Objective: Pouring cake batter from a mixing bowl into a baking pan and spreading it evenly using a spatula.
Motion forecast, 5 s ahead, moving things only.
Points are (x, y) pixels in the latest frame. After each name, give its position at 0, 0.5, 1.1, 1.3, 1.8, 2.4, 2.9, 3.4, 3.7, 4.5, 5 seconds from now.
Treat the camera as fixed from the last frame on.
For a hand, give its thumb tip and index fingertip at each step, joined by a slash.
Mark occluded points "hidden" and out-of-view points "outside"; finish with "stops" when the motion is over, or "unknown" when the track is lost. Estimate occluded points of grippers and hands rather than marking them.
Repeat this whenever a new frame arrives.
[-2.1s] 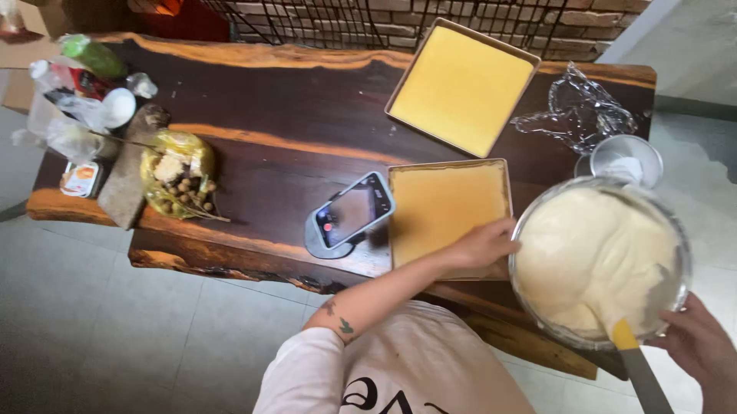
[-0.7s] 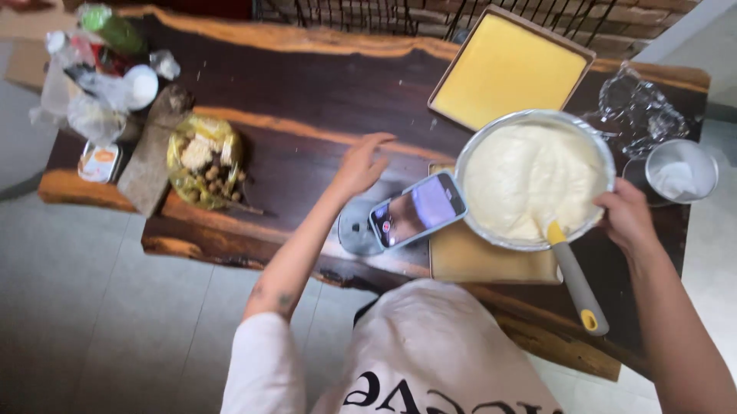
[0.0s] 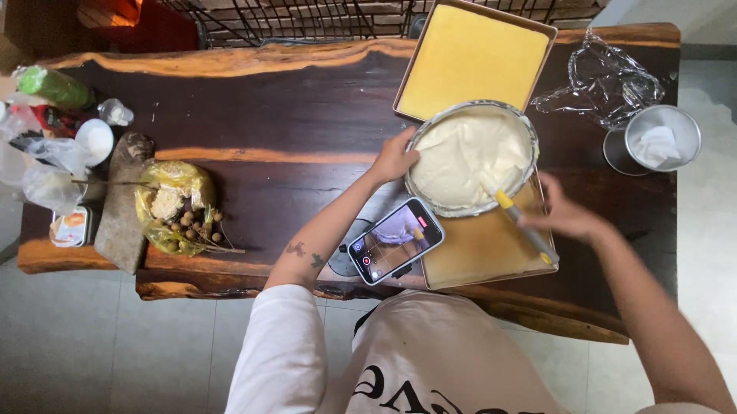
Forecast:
metal mixing bowl: (472, 158) (483, 161) (483, 167) (482, 169) (484, 160) (489, 158) (477, 147) (437, 98) (376, 96) (441, 110) (490, 138)
spatula with grey and yellow handle: (507, 204) (545, 206) (542, 184) (526, 194) (541, 236) (542, 210) (540, 253) (510, 278) (510, 245) (548, 265) (578, 179)
left hand: (414, 154)/(414, 146) (423, 151)/(437, 133) (423, 152)/(440, 141) (426, 150)/(443, 137) (424, 146)/(444, 125) (430, 144)/(450, 122) (418, 134)/(431, 121) (373, 122)/(378, 104) (330, 138)/(327, 119) (378, 118)/(385, 104) (436, 118)/(444, 112)
right hand: (521, 224)/(535, 174) (576, 240)/(584, 226) (578, 216)/(586, 203) (565, 221)/(573, 208) (584, 269)/(585, 246) (576, 247)/(588, 235) (582, 287)/(580, 265) (546, 308)/(531, 283) (533, 275)/(527, 255) (575, 299)/(571, 272) (603, 221)/(608, 196)

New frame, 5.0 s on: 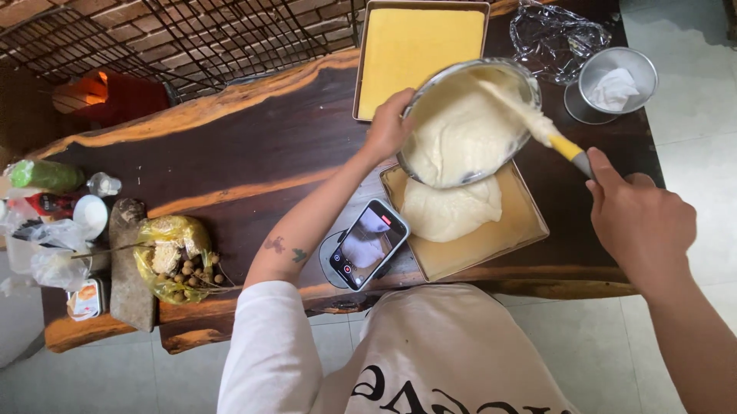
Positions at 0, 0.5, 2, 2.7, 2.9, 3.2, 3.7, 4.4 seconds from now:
metal mixing bowl: (469, 123) (484, 130) (426, 82) (298, 159) (296, 163) (299, 162) (301, 156) (301, 156)
spatula with grey and yellow handle: (562, 145) (552, 170) (530, 244) (525, 224) (526, 221) (523, 214) (523, 211) (524, 204)
left hand: (411, 116)/(417, 109) (428, 120)/(445, 95) (365, 115)/(363, 97) (292, 203)/(275, 199) (295, 206)/(278, 203) (299, 205)/(285, 205) (284, 230)/(290, 238) (331, 274)/(332, 279)
right hand: (597, 181)/(596, 154) (590, 193)/(580, 173) (571, 270)/(552, 246) (544, 254)/(538, 233) (545, 253)/(539, 229) (539, 246)/(536, 224) (537, 245)/(540, 220) (536, 234)/(536, 223)

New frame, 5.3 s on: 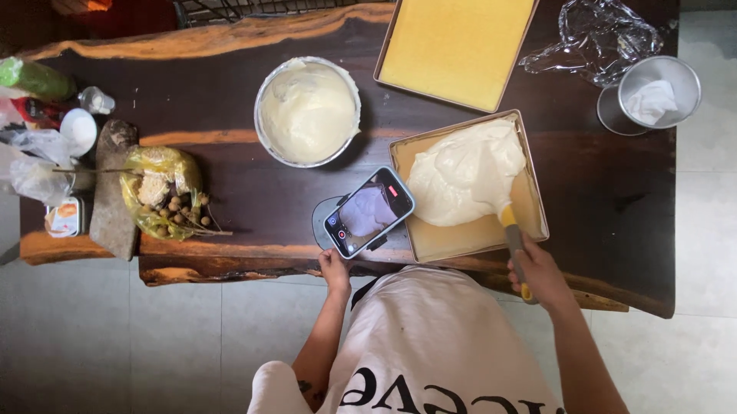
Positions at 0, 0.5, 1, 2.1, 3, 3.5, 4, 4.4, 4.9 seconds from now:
spatula with grey and yellow handle: (507, 216) (463, 206) (462, 199) (495, 214) (473, 175) (496, 228) (493, 243) (549, 177) (537, 161)
left hand: (335, 246)/(333, 250) (356, 245)/(356, 245) (387, 242)/(384, 242) (385, 250)/(382, 252) (380, 258)/(378, 261) (376, 260)/(374, 263) (388, 255)/(384, 257) (389, 256)/(386, 258) (440, 252)/(440, 258)
right hand: (516, 251)/(518, 232) (480, 238)/(480, 215) (486, 231)/(471, 206) (539, 235)/(515, 216) (513, 187)/(489, 175) (543, 237)/(512, 226) (540, 255)/(509, 242) (604, 192)/(574, 170) (585, 163)/(556, 152)

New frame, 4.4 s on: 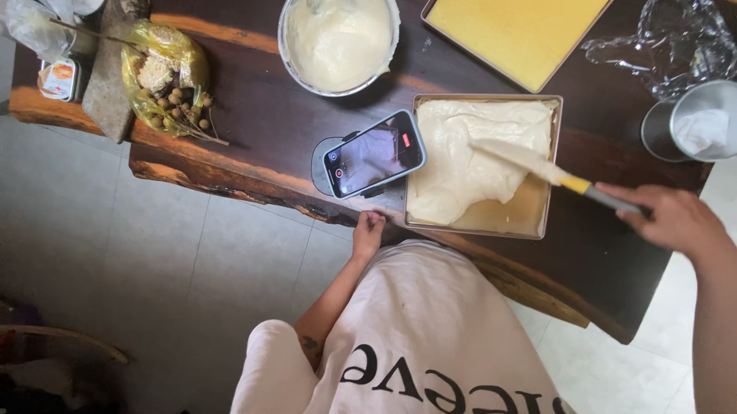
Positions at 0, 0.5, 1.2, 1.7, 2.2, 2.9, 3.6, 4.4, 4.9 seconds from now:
spatula with grey and yellow handle: (572, 183) (566, 163) (573, 232) (549, 229) (521, 238) (503, 230) (517, 247) (529, 211) (547, 203)
square parchment-lined baking pan: (484, 166) (484, 166) (496, 168) (493, 169) (497, 166) (497, 166) (493, 168) (518, 174) (519, 175)
left hand: (382, 218)/(377, 220) (434, 228)/(431, 234) (422, 219)/(415, 223) (419, 220)/(417, 226) (411, 226)/(406, 209) (409, 229)/(414, 214) (397, 210)/(401, 207) (424, 236)/(424, 235) (423, 239)/(421, 237)
right hand: (623, 213)/(601, 182) (614, 178)/(589, 158) (623, 244)/(595, 226) (589, 258)/(570, 229) (563, 261)/(542, 240) (545, 246)/(521, 233) (547, 286)/(543, 259) (526, 243)/(522, 228) (542, 233)/(532, 228)

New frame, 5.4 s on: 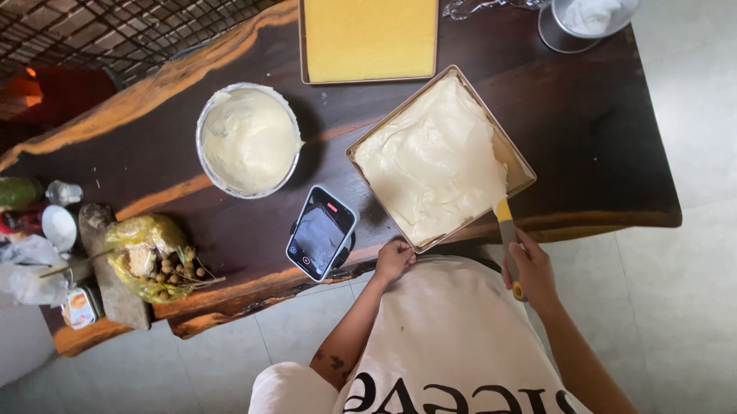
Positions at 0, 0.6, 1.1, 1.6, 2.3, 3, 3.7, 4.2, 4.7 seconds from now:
spatula with grey and yellow handle: (502, 210) (492, 227) (479, 212) (529, 222) (537, 214) (542, 215) (559, 197) (573, 173) (579, 175)
square parchment-lined baking pan: (441, 160) (442, 159) (454, 160) (451, 161) (448, 160) (450, 161) (452, 162) (453, 162) (458, 159)
left hand: (413, 250)/(412, 249) (416, 249)/(415, 247) (428, 249)/(431, 245) (420, 245)/(424, 242) (422, 245)/(425, 243) (424, 245)/(424, 244) (431, 244)/(424, 245) (435, 240)/(428, 243) (437, 238)/(431, 242)
right hand: (514, 243)/(511, 229) (509, 269)/(511, 248) (489, 247)/(491, 230) (543, 260)/(548, 241) (548, 255)/(555, 229) (564, 253)/(565, 227) (600, 213)/(592, 194) (635, 187)/(599, 183) (629, 181)/(616, 186)

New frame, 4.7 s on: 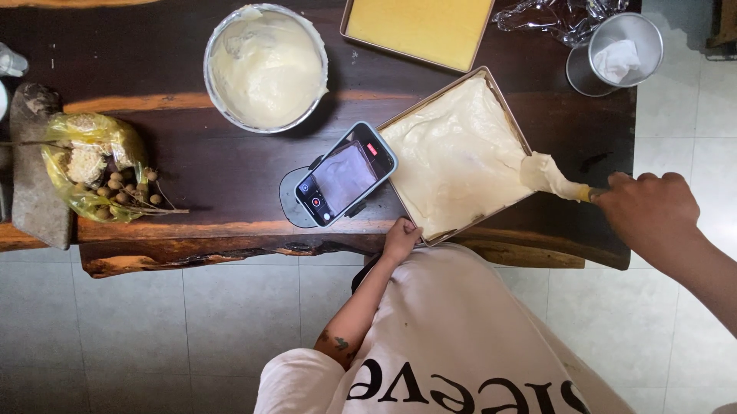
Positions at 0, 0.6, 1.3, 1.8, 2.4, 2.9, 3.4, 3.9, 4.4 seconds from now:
spatula with grey and yellow handle: (579, 192) (547, 176) (507, 166) (476, 167) (456, 155) (446, 139) (467, 150) (449, 133) (461, 183)
square parchment-lined baking pan: (459, 156) (466, 157) (459, 157) (448, 155) (439, 155) (436, 150) stops
left hand: (420, 228)/(413, 230) (419, 226)/(414, 227) (419, 230)/(411, 226) (401, 222)/(395, 217) (380, 212)/(376, 208) (365, 201)/(364, 204) (362, 210)/(366, 221) (384, 233)/(383, 226) (387, 232)/(388, 227)
right hand: (624, 206)/(609, 209) (587, 209)/(575, 179) (525, 203)/(523, 181) (501, 199)/(495, 176) (486, 184)/(477, 163) (484, 158)/(473, 144) (509, 155)/(488, 144) (492, 142)/(471, 130) (503, 185)/(479, 175)

